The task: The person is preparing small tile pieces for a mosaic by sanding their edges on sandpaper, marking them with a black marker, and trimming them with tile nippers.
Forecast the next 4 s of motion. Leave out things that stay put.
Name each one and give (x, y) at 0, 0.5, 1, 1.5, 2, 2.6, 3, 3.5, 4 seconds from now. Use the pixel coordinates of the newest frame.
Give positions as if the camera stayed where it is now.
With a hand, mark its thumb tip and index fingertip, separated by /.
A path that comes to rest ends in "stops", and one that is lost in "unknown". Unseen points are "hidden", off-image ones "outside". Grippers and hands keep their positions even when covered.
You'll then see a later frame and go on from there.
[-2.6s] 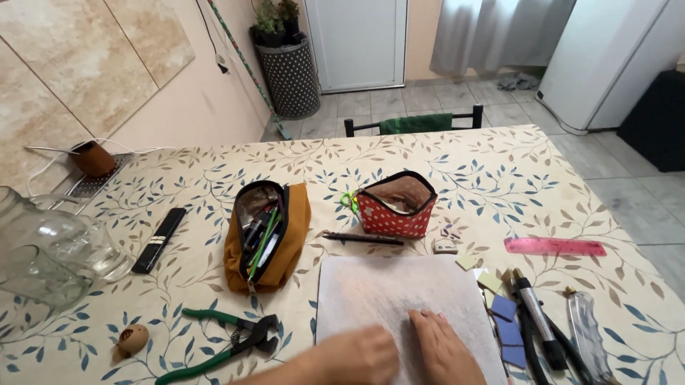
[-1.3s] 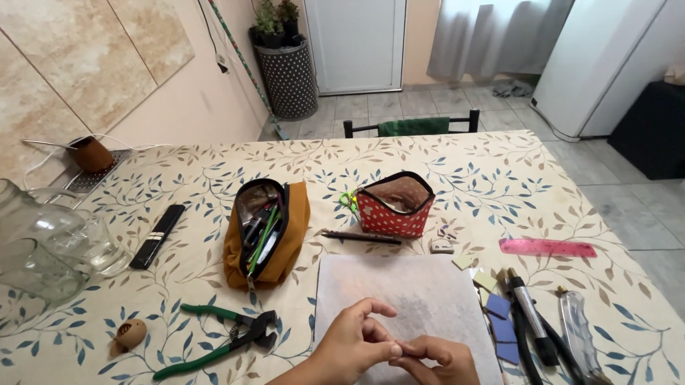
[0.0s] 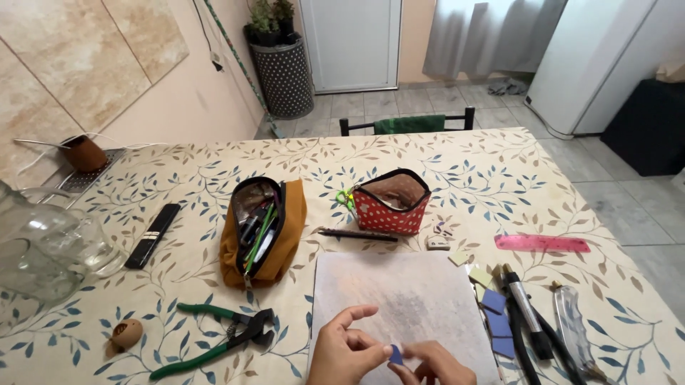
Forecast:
blue teardrop-shaped tile: (395, 355) (387, 363) (377, 353) (334, 236) (332, 239) (329, 242) stops
bunch of dark pencils: (359, 234) (359, 234) (359, 234) (359, 234) (359, 234) (370, 236) (271, 178) (254, 206) (258, 214)
red polka-dot pouch: (391, 205) (391, 205) (391, 205) (391, 205) (391, 205) (391, 205) (391, 205) (385, 194) (382, 184)
left hand: (392, 346)/(378, 310) (385, 346)/(372, 314) (371, 348)/(375, 346) (328, 238)/(332, 236) (322, 240)/(329, 239) (353, 241)/(351, 242) (268, 198)/(274, 201) (244, 235)/(255, 238) (253, 234)/(250, 229)
right hand: (392, 358)/(397, 355) (379, 375)/(389, 366) (379, 370)/(383, 342) (410, 358)/(414, 339) (415, 359)/(418, 340) (448, 349)/(444, 336) (418, 254)/(436, 218) (385, 217)/(412, 187) (389, 212)/(416, 176)

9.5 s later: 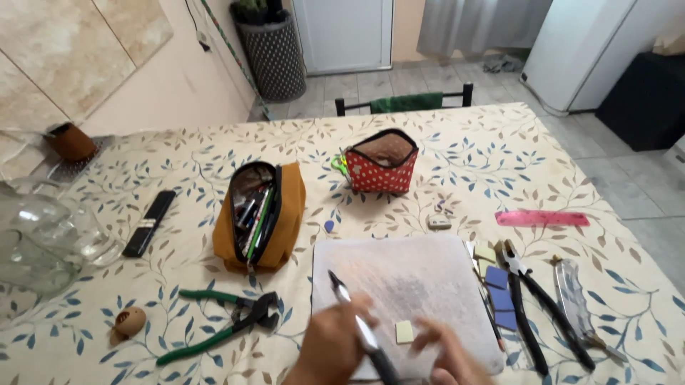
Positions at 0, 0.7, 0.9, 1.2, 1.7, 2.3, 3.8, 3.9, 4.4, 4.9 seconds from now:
pale green square tile: (404, 332) (403, 293) (394, 268) (396, 274) stops
black marker with silver barrel: (362, 329) (329, 230) (341, 230) (352, 245) (361, 256) stops
left hand: (369, 319)/(373, 308) (355, 223)/(348, 226) (371, 229)/(362, 232) (385, 249)/(373, 252) (391, 258)/(378, 263) (392, 257)/(378, 264) (388, 263)/(376, 265) stops
right hand: (434, 367)/(417, 319) (407, 298)/(410, 300) (399, 274)/(394, 265) (403, 286)/(398, 264) stops

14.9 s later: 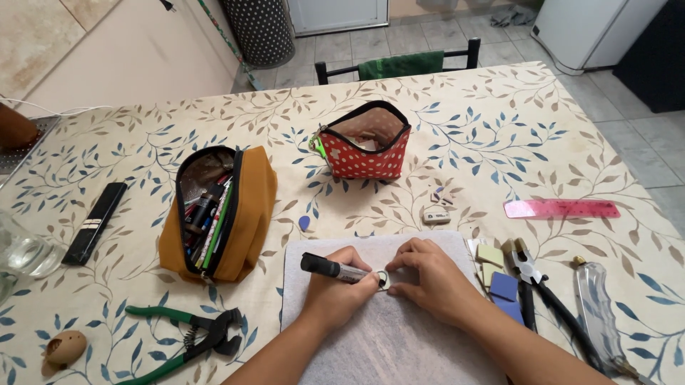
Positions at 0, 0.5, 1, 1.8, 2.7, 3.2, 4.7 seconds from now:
black marker with silver barrel: (339, 272) (340, 271) (339, 272) (292, 275) (367, 269) (347, 273) (363, 276)
left hand: (376, 276)/(365, 282) (378, 276)/(365, 282) (376, 278)/(364, 282) (296, 237)/(288, 222) (362, 266)/(362, 258) (335, 264)/(338, 273) (386, 292)/(380, 275)
right hand: (389, 292)/(386, 271) (389, 292)/(386, 270) (388, 292)/(386, 270) (388, 293)/(383, 268) (389, 284)/(391, 272) (376, 290)/(398, 281) (385, 299)/(395, 285)

